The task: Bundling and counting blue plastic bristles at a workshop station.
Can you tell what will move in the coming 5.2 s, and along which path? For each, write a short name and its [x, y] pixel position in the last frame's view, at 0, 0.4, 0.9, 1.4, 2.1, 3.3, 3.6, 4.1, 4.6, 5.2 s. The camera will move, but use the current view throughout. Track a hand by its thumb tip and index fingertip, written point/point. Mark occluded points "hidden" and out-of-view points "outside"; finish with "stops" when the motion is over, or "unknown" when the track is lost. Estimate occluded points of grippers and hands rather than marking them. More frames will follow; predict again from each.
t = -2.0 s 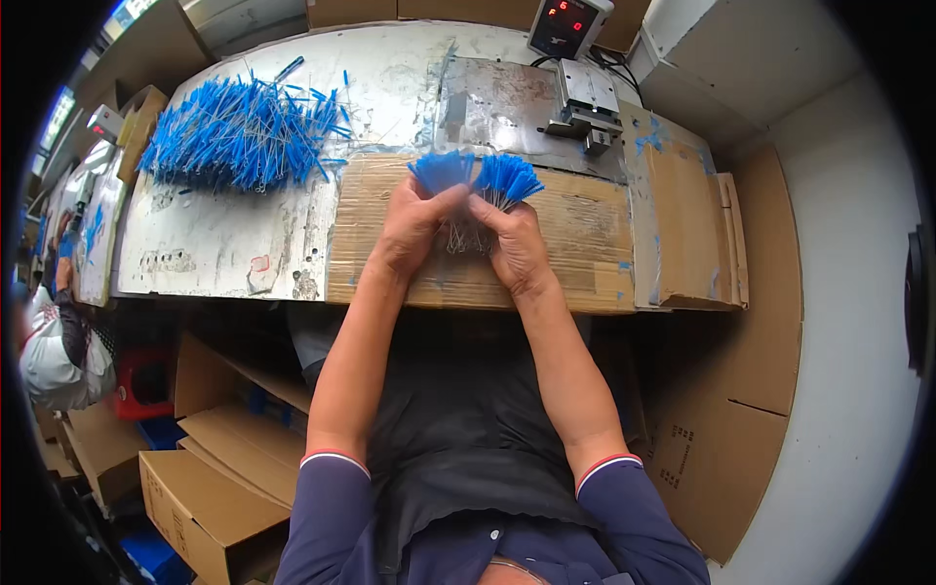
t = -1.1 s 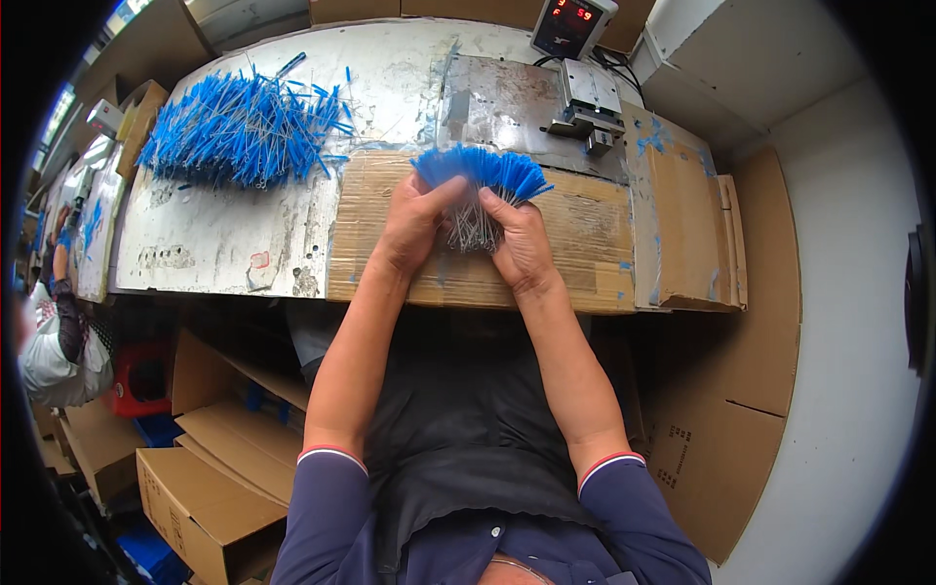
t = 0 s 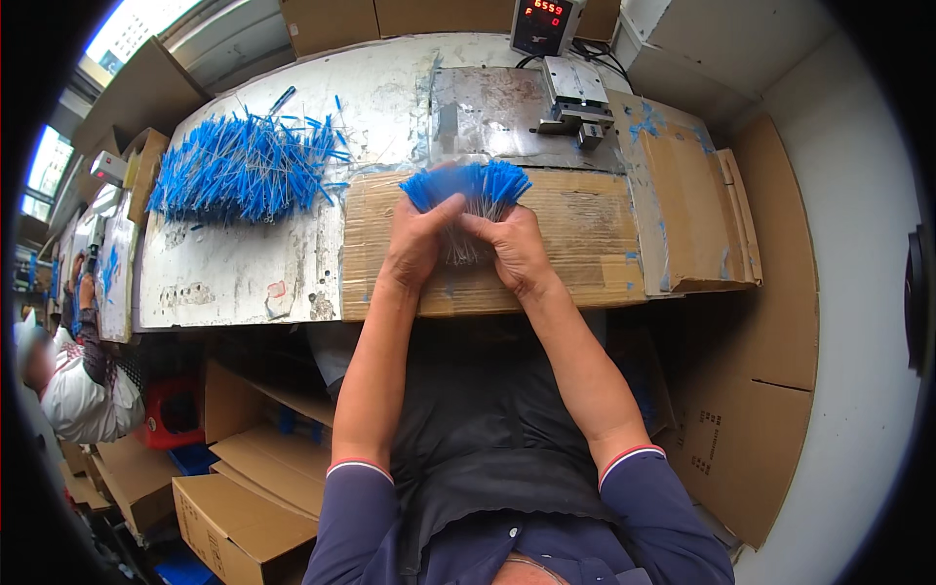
thick bundle of blue-tipped bristles: [465, 203] [456, 205] [461, 201] [453, 201] [442, 201] [436, 200] [436, 200] [436, 192] [432, 193] [460, 187]
left hand: [460, 196]/[452, 164] [453, 193]/[445, 166] [455, 195]/[445, 162] [448, 193]/[437, 163] [449, 198]/[435, 166] [436, 198]/[432, 176] [435, 200]/[433, 180] [455, 202]/[437, 159] [469, 221]/[447, 164] [499, 226]/[446, 129]
right hand: [464, 214]/[463, 191] [477, 208]/[460, 198] [466, 209]/[465, 188] [470, 207]/[461, 198] [464, 210]/[459, 214] [466, 204]/[458, 209] [461, 207]/[459, 211] [435, 228]/[442, 202] [431, 221]/[427, 194] [433, 215]/[435, 190]

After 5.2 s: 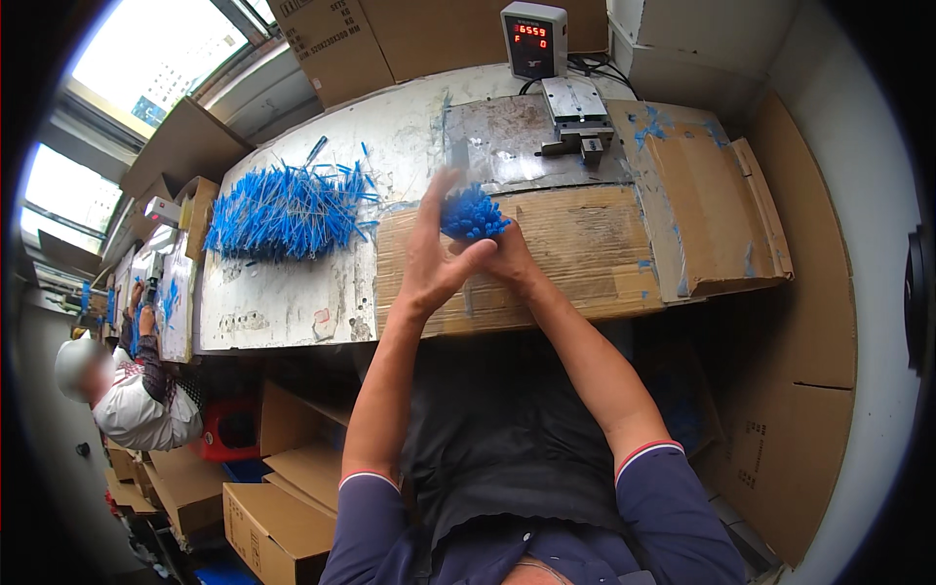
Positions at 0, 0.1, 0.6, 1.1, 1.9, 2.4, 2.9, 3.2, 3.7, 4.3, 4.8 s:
thick bundle of blue-tipped bristles: [472, 216] [477, 218] [489, 230] [483, 218] [474, 201] [440, 220] [428, 220] [437, 220] [441, 226] [452, 212] [456, 222]
left hand: [497, 249]/[443, 168] [498, 252]/[450, 173] [527, 232]/[524, 169] [503, 195]/[479, 196] [507, 210]/[466, 166] [443, 195]/[440, 189] [416, 183]/[414, 185] [431, 185]/[426, 189] [434, 183]/[425, 188] [472, 219]/[433, 163] [481, 238]/[461, 180]
right hand: [451, 243]/[451, 222] [452, 243]/[450, 223] [452, 245]/[455, 226] [460, 238]/[462, 229] [467, 222]/[484, 214] [451, 251]/[455, 224] [465, 240]/[468, 231] [467, 238]/[471, 227] [469, 237]/[466, 227] [459, 248]/[454, 247] [452, 256]/[446, 251]

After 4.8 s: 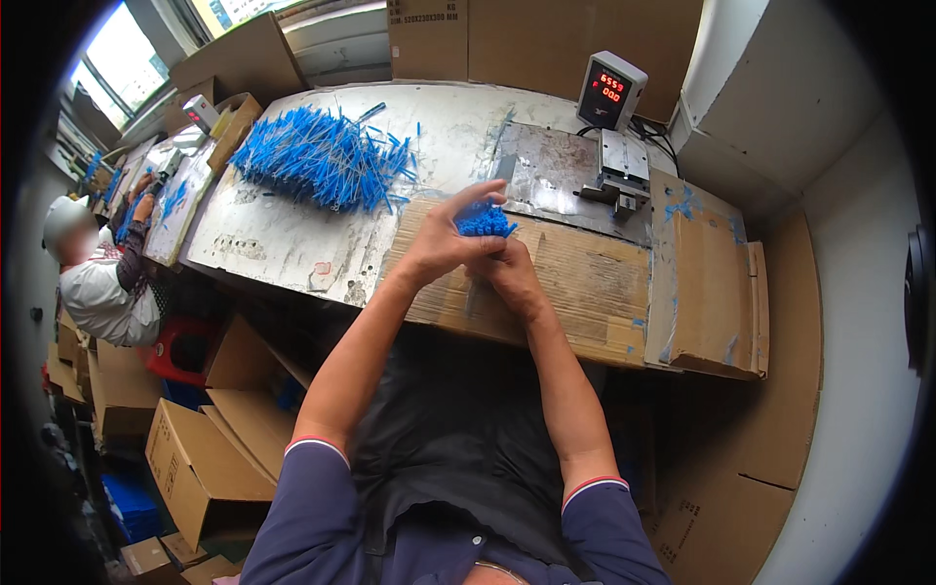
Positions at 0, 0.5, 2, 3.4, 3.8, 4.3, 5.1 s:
thick bundle of blue-tipped bristles: [484, 225] [483, 226] [312, 346] [321, 372] [323, 358] [331, 339] [291, 393]
left hand: [504, 246]/[503, 189] [486, 239]/[476, 182] [318, 371]/[318, 368] [307, 412]/[300, 396] [342, 383]/[299, 367] [346, 361]/[311, 342] [292, 399]/[302, 392]
right hand: [467, 255]/[463, 248] [465, 252]/[461, 242] [291, 536]/[255, 533] [311, 385]/[321, 386] [320, 361]/[316, 362] [330, 321]/[321, 336] [284, 309]/[286, 282]

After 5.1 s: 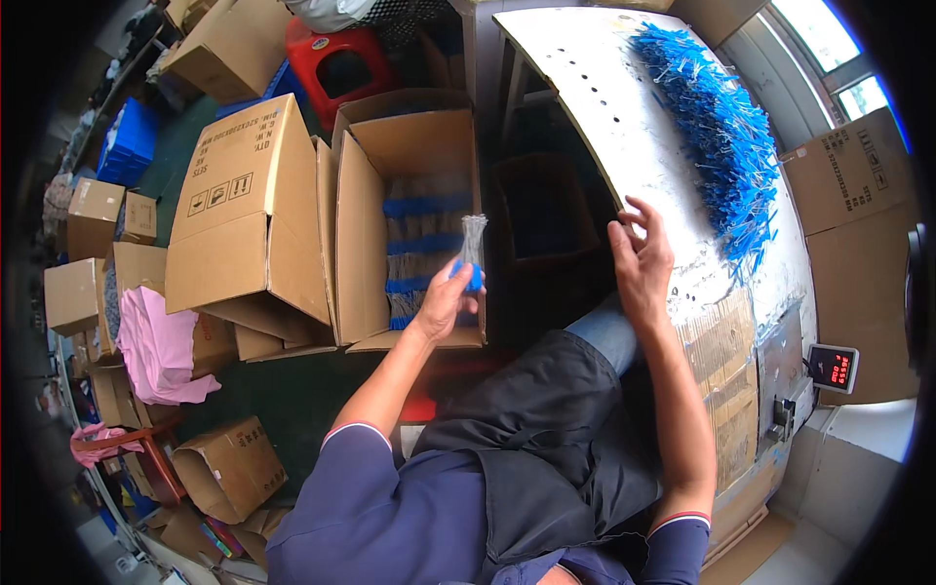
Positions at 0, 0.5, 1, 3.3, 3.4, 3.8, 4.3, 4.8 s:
thick bundle of blue-tipped bristles: [469, 256] [407, 264] [407, 243] hidden hidden hidden hidden hidden
left hand: [468, 264]/[479, 265] [417, 268]/[404, 267] [417, 250]/[400, 242] [451, 302]/[451, 294] [440, 304]/[440, 294] [420, 322]/[419, 313] [428, 324]/[426, 322] [430, 320]/[426, 321]
right hand: [610, 228]/[627, 205] [607, 169]/[605, 118] [611, 166]/[604, 113] [590, 164]/[603, 122] [585, 179]/[601, 137] [676, 347]/[708, 314] unknown

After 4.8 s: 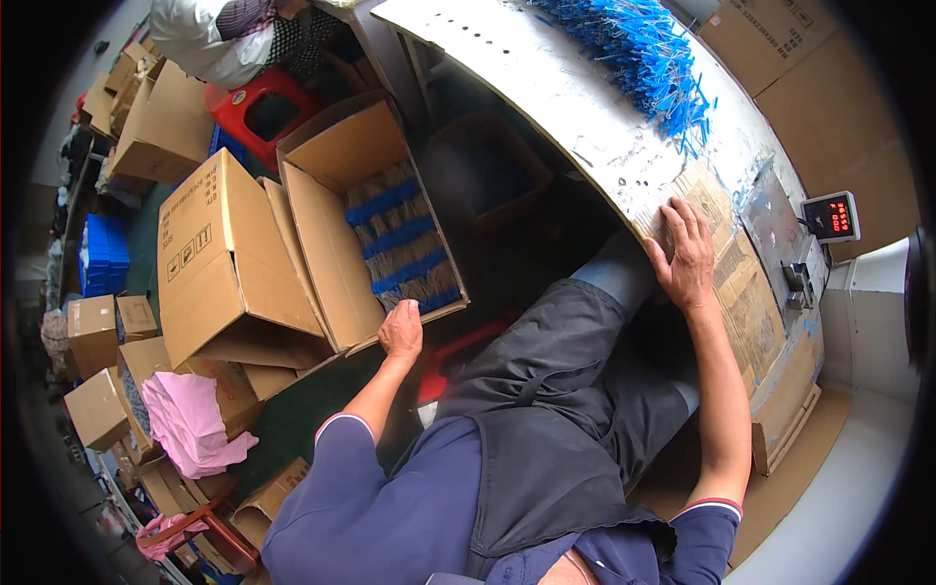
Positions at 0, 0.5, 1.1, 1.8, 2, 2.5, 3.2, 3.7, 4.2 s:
left hand: [414, 302]/[412, 304] [410, 304]/[410, 306] [412, 302]/[411, 304] [408, 297]/[406, 302] [404, 294]/[403, 295] [545, 171]/[547, 161] [662, 94]/[699, 108] [673, 97]/[679, 100] [700, 92]/[717, 106]

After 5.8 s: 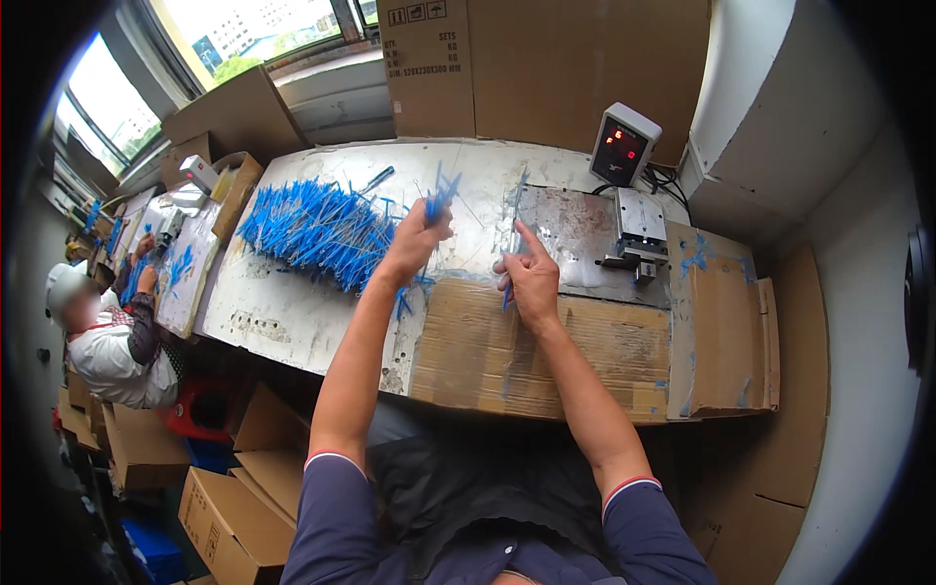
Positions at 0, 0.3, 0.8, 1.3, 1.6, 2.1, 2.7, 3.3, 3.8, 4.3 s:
small bunch of blue-tipped bristles: [436, 206] [438, 211] [478, 229] [503, 240] [497, 240] [508, 239] [585, 236] [537, 254] [531, 264] [527, 265]
left hand: [446, 218]/[450, 216] [452, 223]/[459, 223] [489, 243]/[495, 243] [502, 257]/[502, 246] [491, 259]/[494, 240] [493, 273]/[490, 243] [462, 274]/[474, 250] [504, 242]/[518, 220] [520, 210]/[511, 197] [466, 177]/[471, 177]
right hand: [504, 254]/[502, 241] [510, 267]/[500, 263] [521, 241]/[514, 232] [492, 249]/[494, 230] [481, 258]/[483, 229] [487, 241]/[487, 230] [569, 233]/[565, 231] [528, 262]/[525, 262] [525, 277]/[519, 271] [523, 278]/[519, 280]

